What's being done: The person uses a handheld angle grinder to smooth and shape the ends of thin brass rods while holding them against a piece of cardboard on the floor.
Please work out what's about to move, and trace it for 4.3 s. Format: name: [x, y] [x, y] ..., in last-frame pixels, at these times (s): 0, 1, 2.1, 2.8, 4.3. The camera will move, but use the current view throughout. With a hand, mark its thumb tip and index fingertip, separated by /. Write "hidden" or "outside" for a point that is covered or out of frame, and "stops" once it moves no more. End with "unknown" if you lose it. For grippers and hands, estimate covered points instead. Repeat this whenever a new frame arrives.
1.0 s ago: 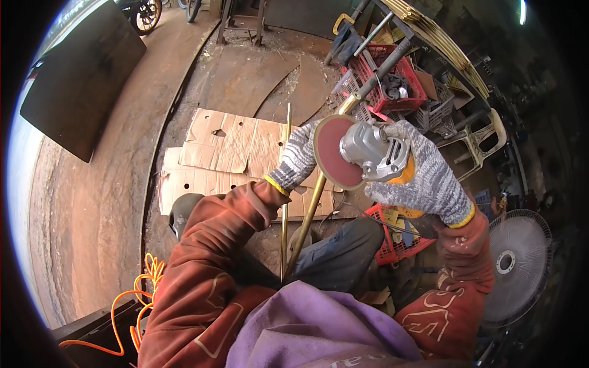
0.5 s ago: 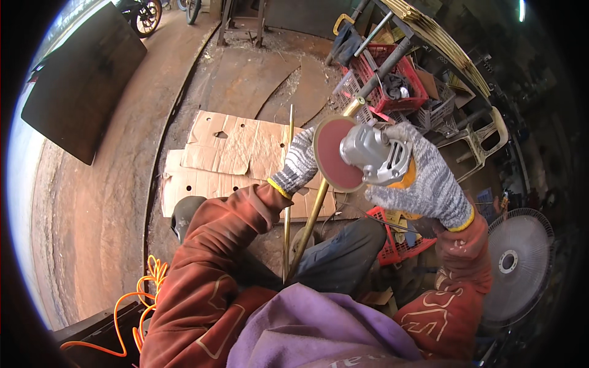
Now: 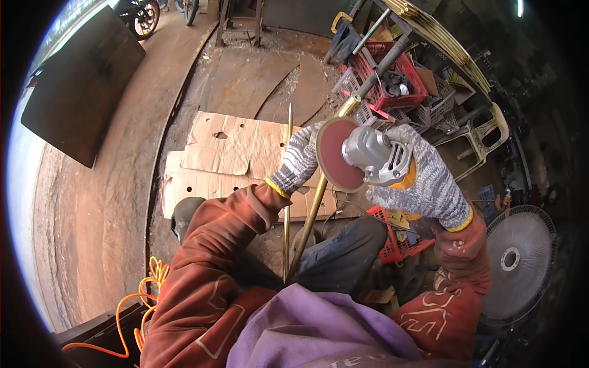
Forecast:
angle grinder with red disc: [369, 156] [359, 162] [381, 171] [391, 167] [396, 163]
welded brass rod frame: [319, 193] [314, 198] [322, 184] [330, 191] [334, 192]
left hand: [331, 139]/[333, 132] [330, 145]/[333, 133] [328, 117]/[333, 127] [344, 132]/[349, 136] [344, 138]/[349, 137]
right hand: [374, 199]/[384, 140] [362, 198]/[378, 142] [380, 207]/[395, 157] [391, 205]/[407, 152] [392, 200]/[413, 151]

